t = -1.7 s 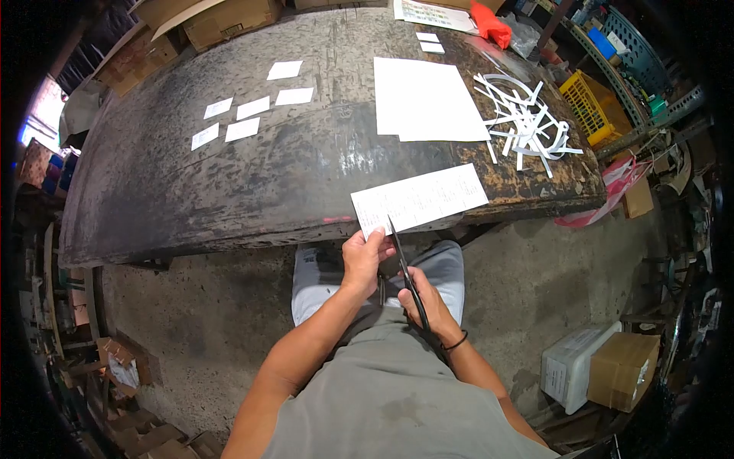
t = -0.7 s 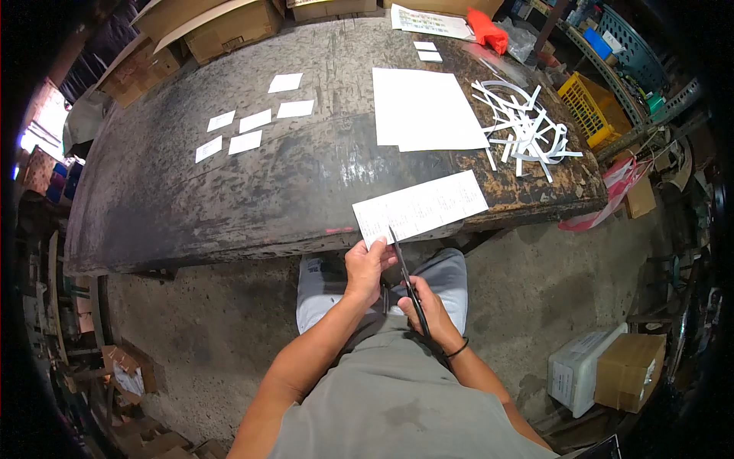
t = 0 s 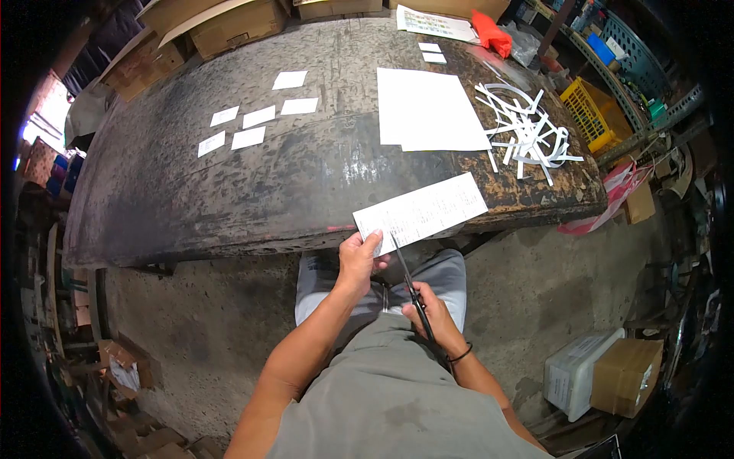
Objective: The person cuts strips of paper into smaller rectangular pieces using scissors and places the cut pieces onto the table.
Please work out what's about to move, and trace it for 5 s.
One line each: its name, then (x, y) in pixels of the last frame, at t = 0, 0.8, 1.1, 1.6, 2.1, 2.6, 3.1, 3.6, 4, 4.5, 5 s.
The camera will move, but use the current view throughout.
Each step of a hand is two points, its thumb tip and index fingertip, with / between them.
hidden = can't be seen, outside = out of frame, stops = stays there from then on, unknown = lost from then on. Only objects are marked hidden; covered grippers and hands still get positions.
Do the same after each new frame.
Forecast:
black scissors: (413, 293) (410, 287) (409, 287) (409, 286) (408, 278) (407, 275) (406, 274) (405, 255) (394, 265) (414, 263) (466, 280)
small white paper rectangle: hidden hidden hidden hidden hidden hidden hidden (318, 209) (222, 173) stops
left hand: (379, 232)/(383, 234) (381, 234)/(387, 239) (382, 234)/(388, 239) (383, 235)/(388, 240) (384, 237)/(389, 243) (384, 237)/(389, 243) (382, 236)/(388, 241) (312, 214)/(314, 213) (208, 175)/(210, 167) (323, 185)/(318, 154) (413, 162)/(398, 156)
right hand: (402, 307)/(411, 286) (397, 299)/(409, 281) (396, 300)/(409, 279) (396, 299)/(410, 278) (394, 289)/(407, 272) (393, 286)/(406, 267) (393, 285)/(405, 266) (400, 266)/(399, 260) (391, 282)/(390, 266) (416, 279)/(407, 267) (477, 299)/(453, 284)

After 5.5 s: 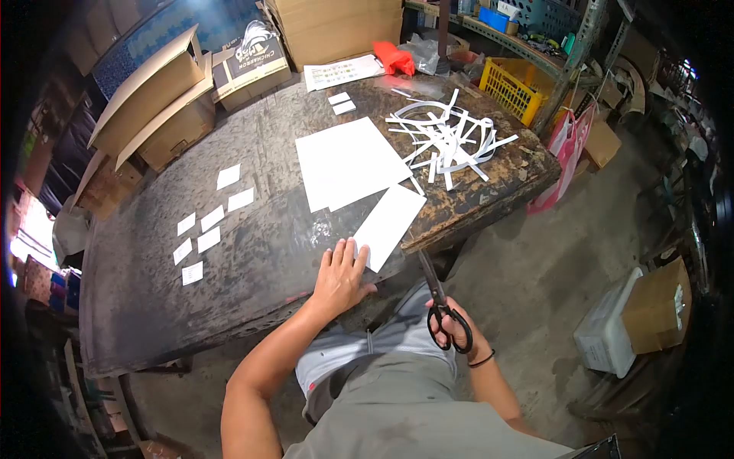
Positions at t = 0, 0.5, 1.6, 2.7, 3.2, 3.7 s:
black scissors: (439, 303) (410, 313) (375, 336) (362, 330) stops
long printed paper strip: (388, 226) (330, 260) (327, 268) stops
left hand: (373, 282)/(362, 248) (302, 287)/(310, 295) (316, 298)/(322, 295) stops
right hand: (448, 318)/(430, 305) (418, 329)/(403, 314) (370, 351)/(374, 335) (352, 342)/(361, 324) stops

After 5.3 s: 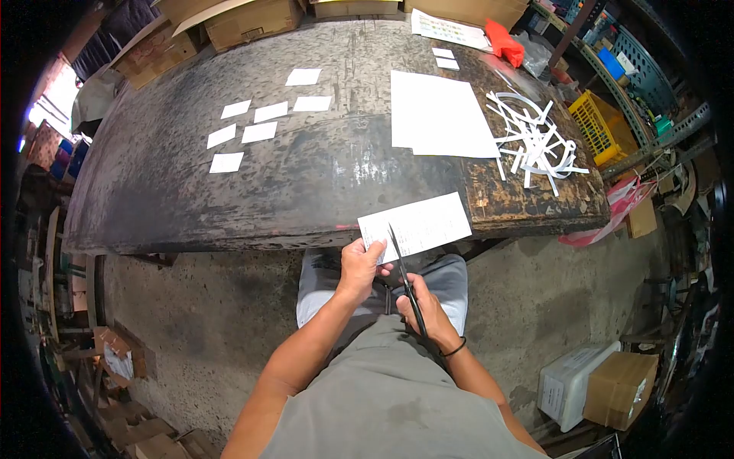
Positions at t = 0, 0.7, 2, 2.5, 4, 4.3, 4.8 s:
black scissors: (408, 287) (408, 286) (408, 277) (408, 272) (448, 276) (436, 300) (423, 293)
long printed paper strip: (415, 227) hidden (417, 225) (418, 221) (428, 212) (415, 216) (414, 214)
right hand: (397, 297)/(407, 280) (395, 297)/(407, 277) (393, 287)/(404, 271) (394, 281)/(404, 267) (468, 291)/(435, 274) (434, 318)/(429, 298) (416, 303)/(417, 287)

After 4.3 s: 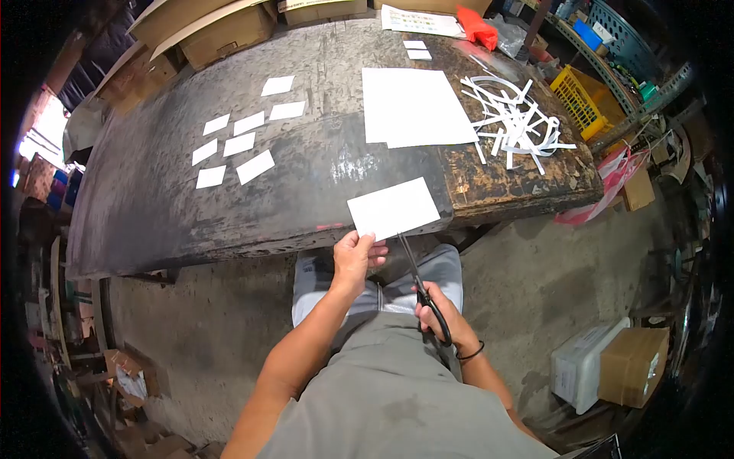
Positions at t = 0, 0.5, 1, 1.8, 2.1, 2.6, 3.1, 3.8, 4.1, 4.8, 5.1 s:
black scissors: (421, 291) (408, 285) (406, 280) (406, 281) (406, 281) (406, 282) (406, 281) (408, 288) (406, 281) stops
long printed paper strip: (393, 209) (392, 207) (391, 207) (393, 207) (393, 207) (393, 207) (393, 206) (396, 220) stops
right hand: (419, 309)/(416, 290) (400, 295)/(403, 280) (395, 292)/(401, 276) unknown

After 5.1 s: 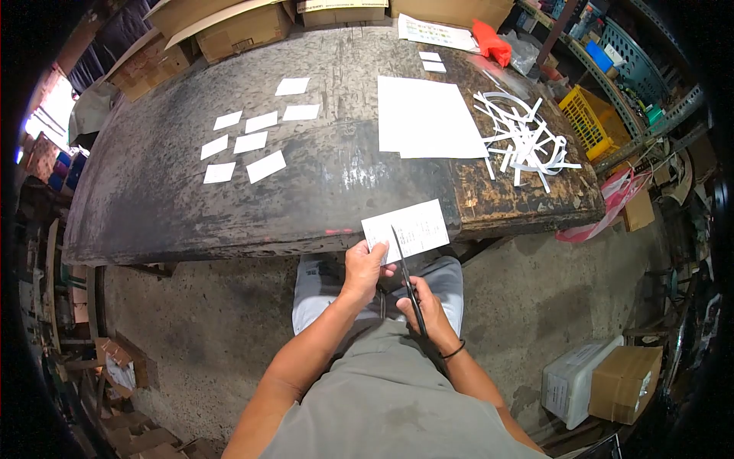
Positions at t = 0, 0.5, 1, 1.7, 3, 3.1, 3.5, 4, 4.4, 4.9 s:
black scissors: (411, 290) (410, 281) (409, 278) (409, 276) (412, 263) (412, 262) (412, 260) (438, 262) (426, 273) (423, 300)
long printed paper strip: (406, 232) (409, 231) (408, 230) (408, 228) (421, 225) (421, 225) (421, 225) (399, 226) (398, 225) (382, 216)
left hand: (386, 241)/(390, 243) (387, 242)/(392, 246) (387, 240)/(391, 245) (386, 239)/(390, 244) (343, 202)/(345, 175) (345, 236)/(349, 221) (391, 240)/(402, 249) (380, 246)/(385, 252) (386, 243)/(389, 248) (372, 235)/(374, 234)
right hand: (397, 300)/(409, 281) (396, 290)/(405, 275) (395, 286)/(405, 272) (395, 284)/(404, 268) (401, 274)/(407, 262) (401, 274)/(408, 261) (406, 267)/(405, 263) (443, 273)/(429, 262) (425, 280)/(417, 272) (415, 313)/(418, 295)

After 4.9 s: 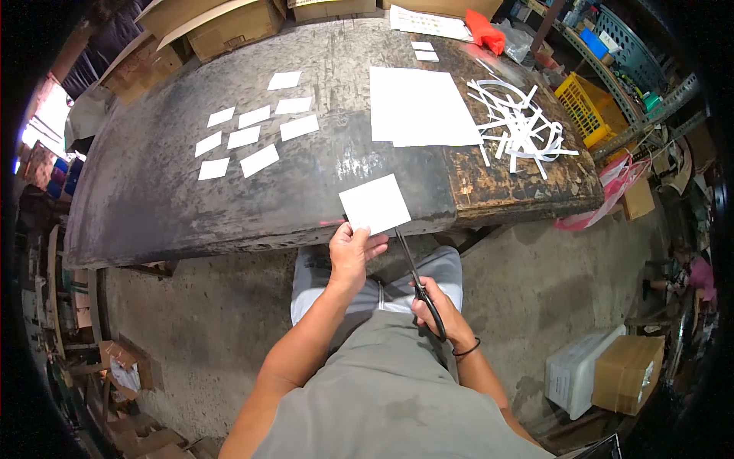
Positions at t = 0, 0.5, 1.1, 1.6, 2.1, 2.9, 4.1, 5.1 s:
black scissors: (420, 289) (406, 279) (406, 278) (408, 278) (408, 278) (407, 278) (406, 272) (407, 264)
long printed paper strip: (375, 205) (381, 210) (381, 207) (382, 207) (381, 207) (381, 207) (387, 215) (390, 218)
left hand: (366, 225)/(368, 224) (372, 227)/(374, 225) (372, 226)/(374, 224) (373, 225)/(375, 223) (373, 224)/(375, 223) (374, 224)/(376, 222) (380, 234)/(381, 235) (383, 237)/(386, 239)
right hand: (412, 302)/(414, 284) (397, 290)/(402, 273) (398, 291)/(402, 273) (400, 291)/(404, 270) (396, 290)/(405, 274) (392, 291)/(404, 273) (391, 282)/(405, 263) (393, 274)/(406, 257)

